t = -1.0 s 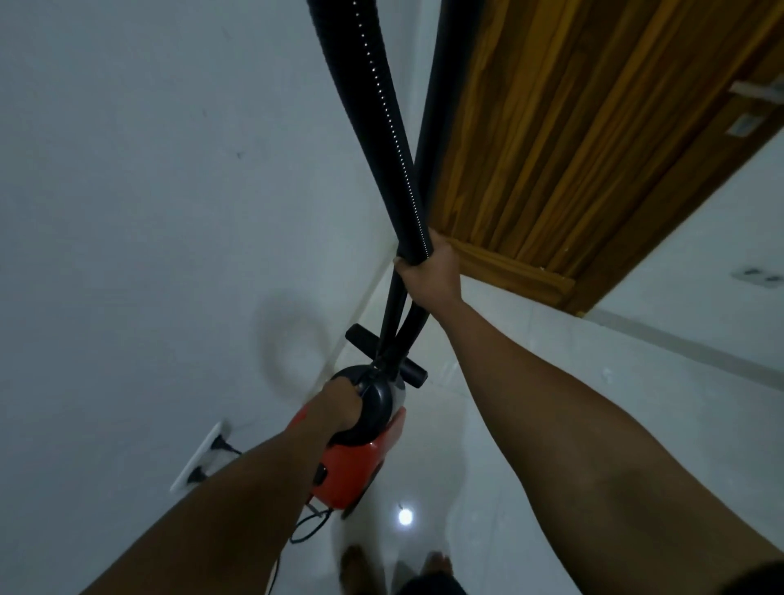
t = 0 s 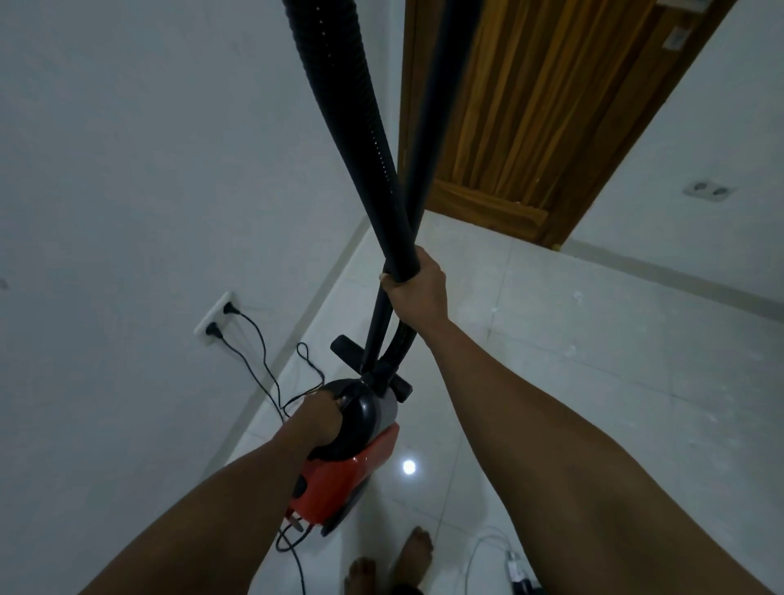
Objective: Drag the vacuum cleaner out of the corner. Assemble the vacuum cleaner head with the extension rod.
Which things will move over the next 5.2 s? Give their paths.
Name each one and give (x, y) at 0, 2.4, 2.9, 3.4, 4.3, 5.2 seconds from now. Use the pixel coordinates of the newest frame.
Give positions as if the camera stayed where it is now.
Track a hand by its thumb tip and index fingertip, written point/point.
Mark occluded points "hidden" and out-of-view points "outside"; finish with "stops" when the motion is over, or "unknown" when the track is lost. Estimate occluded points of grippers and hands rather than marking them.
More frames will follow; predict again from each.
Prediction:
red and black vacuum cleaner canister: (345, 451) (339, 555) (345, 543) (340, 561) stops
black vacuum wand with floor head and hose: (402, 239) (359, 418) (358, 422) (363, 456) (353, 435) (356, 468)
left hand: (333, 400)/(340, 393) (336, 520)/(336, 517) (329, 581)/(333, 523) (315, 588)/(333, 530) (344, 508)/(340, 490) (292, 403)/(350, 431)
right hand: (387, 279)/(395, 259) (355, 437)/(355, 422) (354, 440)/(357, 423) (357, 444)/(363, 429) (356, 455)/(357, 449) (364, 462)/(354, 461)

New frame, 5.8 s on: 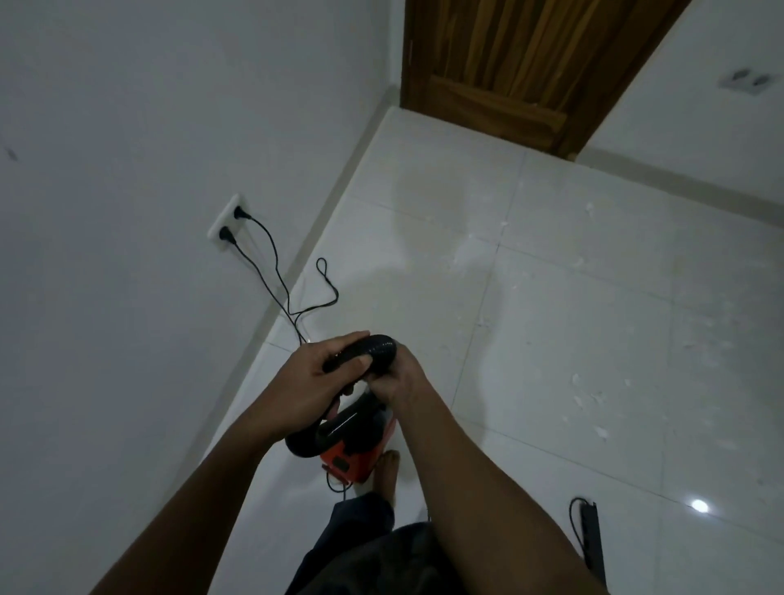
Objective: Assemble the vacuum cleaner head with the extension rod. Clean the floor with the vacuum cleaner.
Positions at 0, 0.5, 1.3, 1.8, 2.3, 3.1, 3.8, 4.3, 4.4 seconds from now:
black vacuum wand with floor head and hose: (375, 373) (398, 359) (376, 360) (381, 352) (418, 327) (467, 245) (465, 208) (447, 180) (446, 175)
left hand: (361, 355)/(374, 328) (372, 382)/(386, 360) (367, 408)/(376, 399) (371, 415)/(377, 401) (403, 388)/(403, 375) (475, 287)/(466, 279) (467, 235)/(465, 231) (445, 204)/(443, 207) (442, 202)/(440, 205)
right hand: (372, 346)/(363, 342) (383, 354)/(384, 356) (366, 382)/(367, 393) (379, 385)/(375, 386) (405, 355)/(410, 349) (458, 272)/(458, 269) (456, 230)/(452, 239) (440, 208)/(437, 212) (437, 203)/(437, 208)

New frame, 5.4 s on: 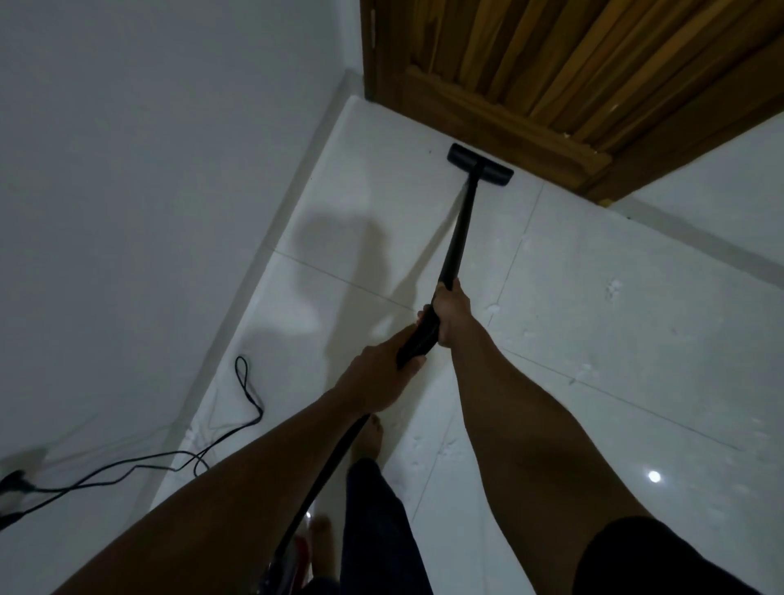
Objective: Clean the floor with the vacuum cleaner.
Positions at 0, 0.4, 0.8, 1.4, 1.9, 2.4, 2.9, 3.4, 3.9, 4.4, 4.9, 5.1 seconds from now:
black vacuum wand with floor head and hose: (456, 250) (483, 253) (469, 248) (433, 339) outside outside outside outside outside outside outside outside
left hand: (421, 351)/(423, 319) (447, 349)/(444, 318) (439, 346)/(440, 319) (383, 489)/(386, 443) outside outside outside outside outside outside outside outside
right hand: (439, 289)/(444, 279) (465, 287)/(469, 279) (452, 282)/(459, 273) (406, 381)/(428, 361) outside/(391, 578) outside outside outside outside outside outside outside

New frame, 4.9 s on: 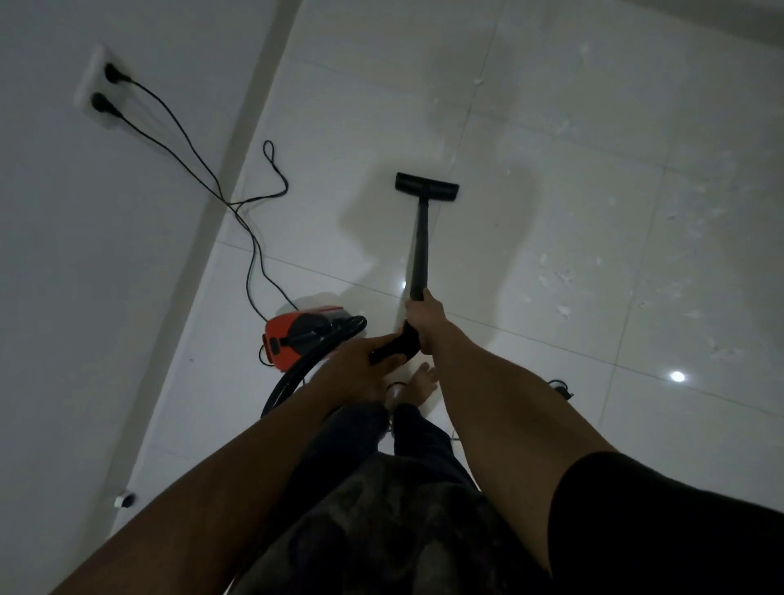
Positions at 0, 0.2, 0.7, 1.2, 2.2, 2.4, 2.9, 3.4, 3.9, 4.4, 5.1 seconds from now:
black vacuum wand with floor head and hose: (420, 264) (419, 235) (410, 130) (415, 125) outside outside outside outside outside (432, 86) (458, 271)
left hand: (399, 354)/(403, 339) (400, 318)/(401, 296) (394, 189)/(399, 182) (393, 180)/(399, 172) outside outside outside outside outside (394, 175)/(405, 166) (427, 399)/(430, 381)
right hand: (409, 303)/(415, 293) (408, 275)/(414, 266) (404, 173)/(412, 170) (407, 174)/(415, 171) outside/(454, 1) outside outside outside (446, 4)/(458, 7) (409, 147)/(432, 138) (432, 337)/(457, 307)

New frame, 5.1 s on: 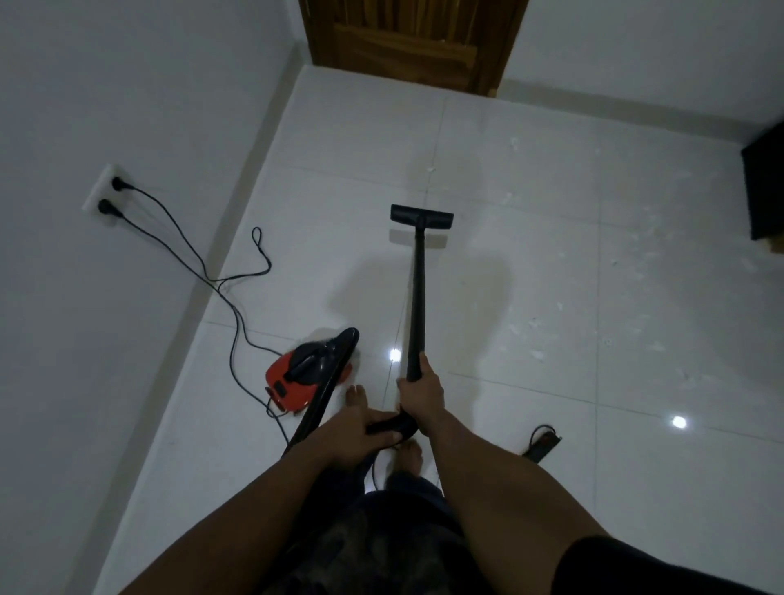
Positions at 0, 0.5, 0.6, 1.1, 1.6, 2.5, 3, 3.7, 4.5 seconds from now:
black vacuum wand with floor head and hose: (418, 317) (430, 442) (425, 471) (389, 541) (425, 488) (479, 331) (466, 233) (459, 139) (477, 58)
left hand: (399, 434)/(402, 419) (396, 577)/(401, 554) outside/(389, 582) outside outside (487, 405)/(481, 393) (473, 276)/(467, 278) (462, 167)/(456, 175) (477, 79)/(472, 81)
right hand: (403, 381)/(423, 351) (404, 496)/(431, 461) (398, 514)/(424, 483) (366, 568)/(408, 528) (409, 536)/(418, 505) (471, 372)/(478, 359) (457, 272)/(467, 266) (451, 186)/(458, 181) (466, 100)/(472, 100)

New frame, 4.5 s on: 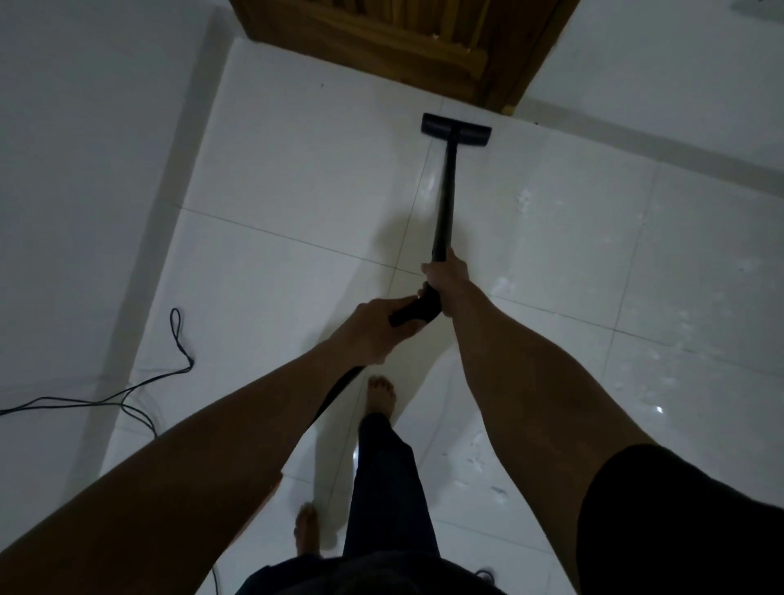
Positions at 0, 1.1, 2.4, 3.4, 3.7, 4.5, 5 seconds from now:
black vacuum wand with floor head and hose: (443, 218) (339, 455) outside outside (424, 548) (528, 394) (547, 248)
left hand: (421, 317)/(419, 293) outside/(290, 572) outside outside outside (495, 521)/(491, 485) (517, 355)/(518, 329)
right hand: (423, 270)/(438, 252) (324, 493)/(357, 458) outside outside/(381, 559) (388, 563)/(409, 527) (497, 424)/(498, 408) (509, 300)/(522, 283)

